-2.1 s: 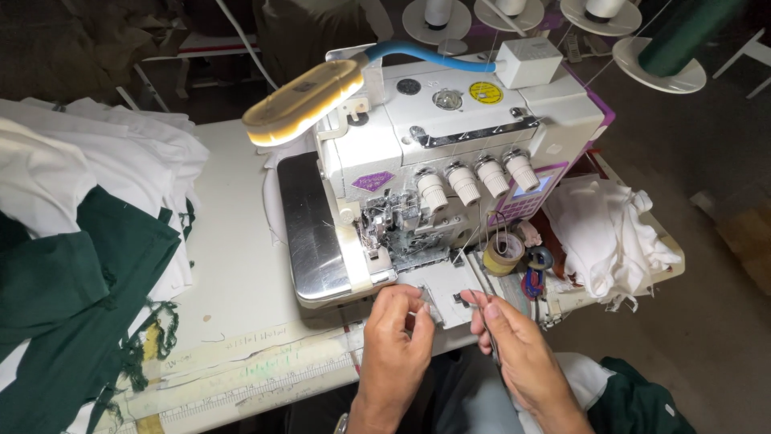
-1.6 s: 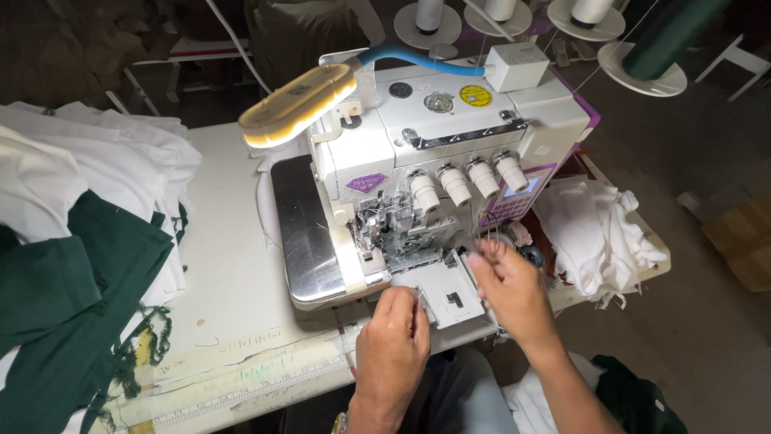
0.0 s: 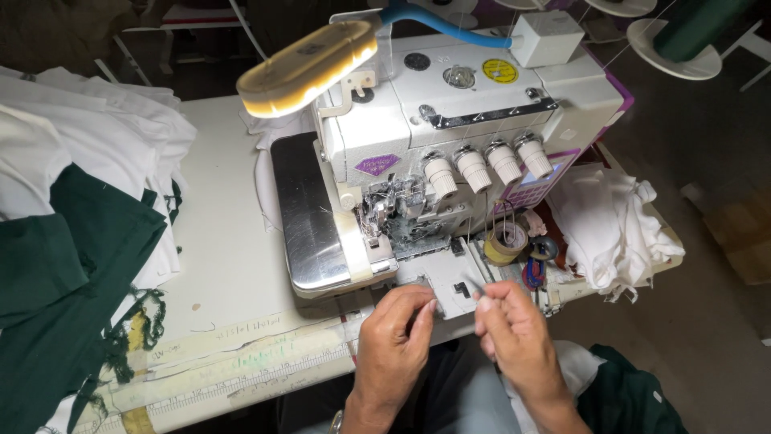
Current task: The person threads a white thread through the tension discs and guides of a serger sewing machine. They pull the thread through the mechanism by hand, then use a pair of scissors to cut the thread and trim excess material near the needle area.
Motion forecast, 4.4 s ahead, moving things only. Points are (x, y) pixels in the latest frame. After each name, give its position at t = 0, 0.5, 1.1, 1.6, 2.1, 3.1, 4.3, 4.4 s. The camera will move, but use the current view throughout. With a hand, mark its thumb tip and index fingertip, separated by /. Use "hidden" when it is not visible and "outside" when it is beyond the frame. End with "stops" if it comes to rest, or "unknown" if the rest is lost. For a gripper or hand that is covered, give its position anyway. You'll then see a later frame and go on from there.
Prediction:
metal tweezers: (479, 293) (486, 219) (486, 222) (484, 226) (481, 232) (476, 227) (478, 241) (477, 239)
white thread: (434, 287) hidden hidden hidden hidden (397, 288) (403, 289) (404, 292)
left hand: (430, 304)/(434, 306) (384, 306)/(387, 303) (383, 308)/(387, 304) (382, 308)/(386, 306) (382, 309)/(386, 307) (384, 310)/(388, 308) stops
right hand: (482, 303)/(475, 303) (485, 229)/(486, 236) (485, 226)/(488, 221) (478, 227)/(482, 220) (475, 235)/(480, 228) (474, 233)/(477, 231) (471, 241)/(475, 232) (469, 238)/(471, 227)

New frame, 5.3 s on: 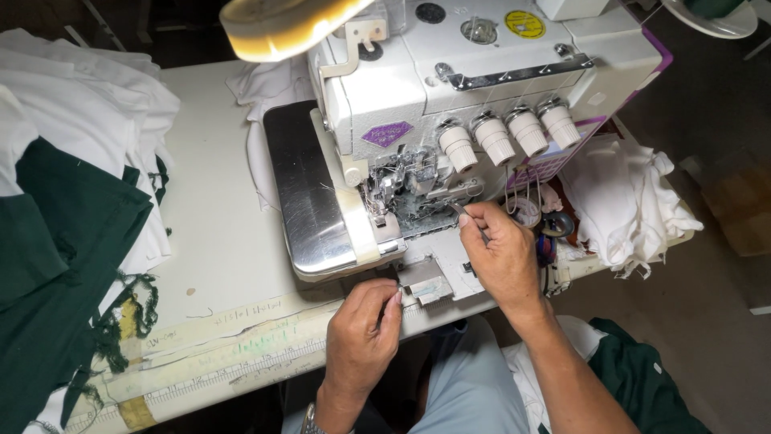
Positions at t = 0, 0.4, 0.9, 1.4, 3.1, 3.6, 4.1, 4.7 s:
metal tweezers: (472, 222) (469, 223) (466, 222) (464, 295) (430, 223) (463, 257) (447, 228) hidden
white thread: (407, 275) (405, 275) (406, 276) (433, 272) (404, 261) (405, 250) (398, 258) (399, 252)
left hand: (395, 295)/(399, 293) (396, 295)/(399, 294) (395, 296)/(399, 294) (413, 303)/(415, 285) (393, 289)/(397, 277) (390, 287)/(393, 274) (384, 284)/(386, 273) (378, 281)/(382, 271)
right hand: (464, 219)/(463, 219) (462, 221)/(463, 222) (460, 224)/(462, 226) (465, 301)/(462, 308) (430, 232)/(431, 218) (461, 261)/(462, 249) (448, 229)/(445, 229) (422, 237)/(424, 240)

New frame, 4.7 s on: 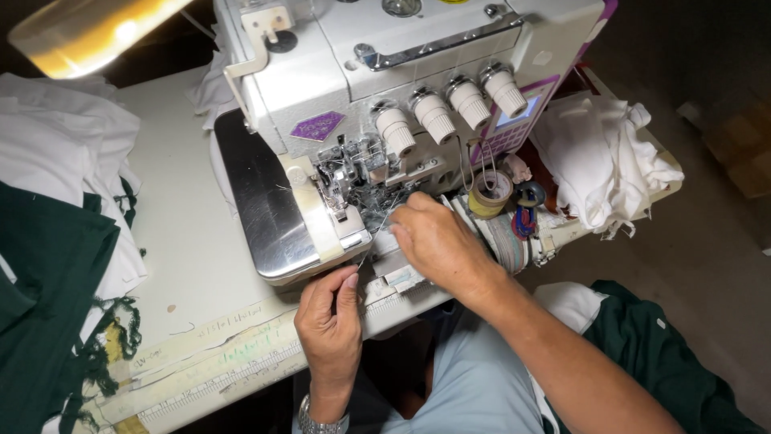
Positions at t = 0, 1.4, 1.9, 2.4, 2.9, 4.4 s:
metal tweezers: hidden hidden hidden (423, 229) (395, 229) (471, 272)
white thread: (370, 247) (358, 255) (351, 263) (358, 261) (353, 261) (383, 259)
left hand: (349, 280)/(353, 269) (341, 280)/(345, 273) (338, 280)/(341, 275) (338, 281)/(343, 276) (336, 280)/(340, 274) (371, 294)/(375, 284)
right hand: (393, 229)/(396, 231) (379, 230)/(381, 230) (375, 233)/(387, 247) (412, 231)/(426, 238) (395, 239)/(403, 242) (474, 284)/(470, 271)

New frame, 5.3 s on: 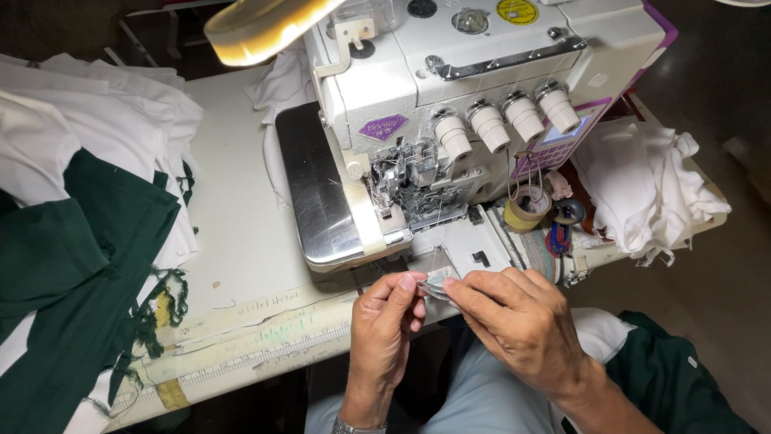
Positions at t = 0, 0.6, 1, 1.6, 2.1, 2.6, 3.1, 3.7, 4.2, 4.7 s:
metal tweezers: (443, 295) (480, 249) (471, 244) (458, 237) (456, 269) (471, 251) hidden hidden hidden hidden
white thread: (434, 263) (455, 238) (452, 237) (448, 236) (448, 253) (457, 245) hidden hidden hidden hidden
left hand: (411, 280)/(425, 278) (392, 277)/(400, 272) (379, 278)/(376, 269) (398, 282)/(397, 266) (424, 271)/(430, 274) (400, 276)/(401, 282) (400, 289)/(403, 270) (399, 285)/(401, 278) stops
right hand: (458, 300)/(447, 285) (487, 256)/(484, 245) (463, 202)/(457, 207) (467, 239)/(461, 234) (470, 267)/(463, 264) (480, 254)/(475, 249) (470, 204)/(467, 212) (465, 205)/(457, 208) (458, 207)/(453, 206) (449, 213)/(446, 214)

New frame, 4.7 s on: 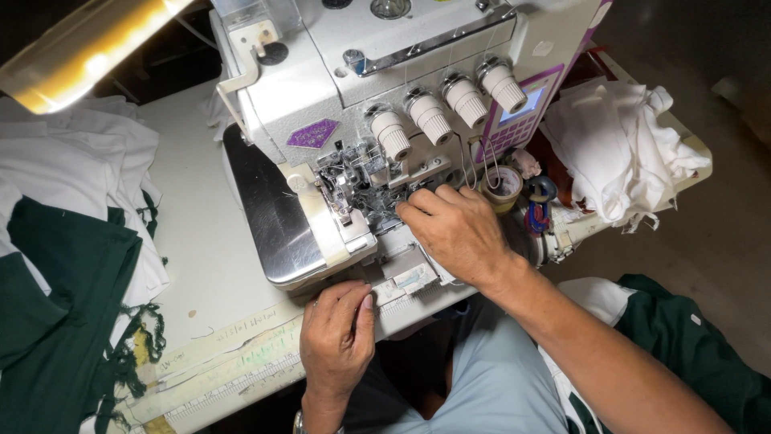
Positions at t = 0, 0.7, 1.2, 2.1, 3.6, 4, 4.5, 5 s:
metal tweezers: hidden (428, 273) (433, 268) (441, 226) (411, 208) (404, 208) (397, 217) (409, 238)
white thread: hidden (415, 253) (388, 261) (423, 225) (396, 209) (392, 211) hidden hidden
left hand: (366, 298)/(368, 290) (402, 290)/(395, 265) (377, 278)/(390, 273) (357, 282)/(362, 278) (358, 285)/(362, 282) stops
right hand: (409, 215)/(407, 215) (441, 276)/(432, 267) (445, 286)/(438, 262) (447, 234)/(442, 229) (418, 209)/(418, 207) (413, 210)/(413, 208) (404, 222)/(401, 208) (417, 239)/(414, 236)

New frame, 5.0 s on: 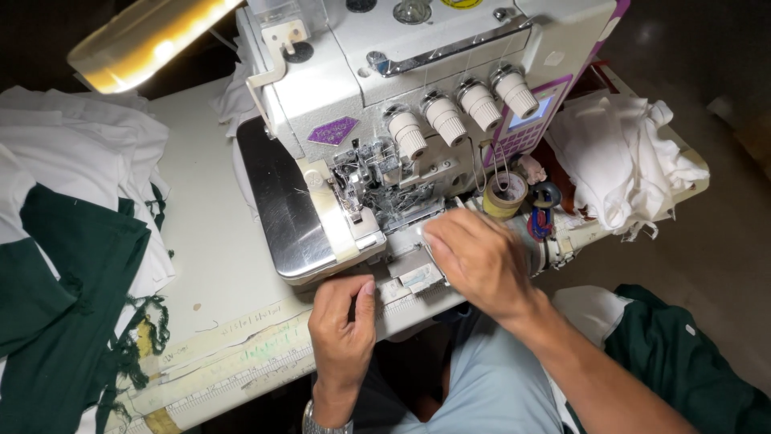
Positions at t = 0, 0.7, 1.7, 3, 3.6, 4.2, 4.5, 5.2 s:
metal tweezers: (420, 235) (455, 269) (406, 208) (395, 295) (448, 228) (422, 217) stops
white thread: hidden (413, 261) (384, 259) (388, 267) (429, 226) (407, 215) stops
left hand: (369, 285)/(371, 279) (409, 302)/(421, 292) (371, 291)/(379, 287) (372, 287)/(393, 282) (364, 293)/(370, 284) stops
right hand: (428, 236)/(425, 234) (447, 279)/(438, 262) (412, 212)/(408, 205) (410, 299)/(397, 287) (455, 237)/(450, 229) (433, 218)/(428, 218) (426, 217)/(421, 216) (424, 222)/(422, 208)

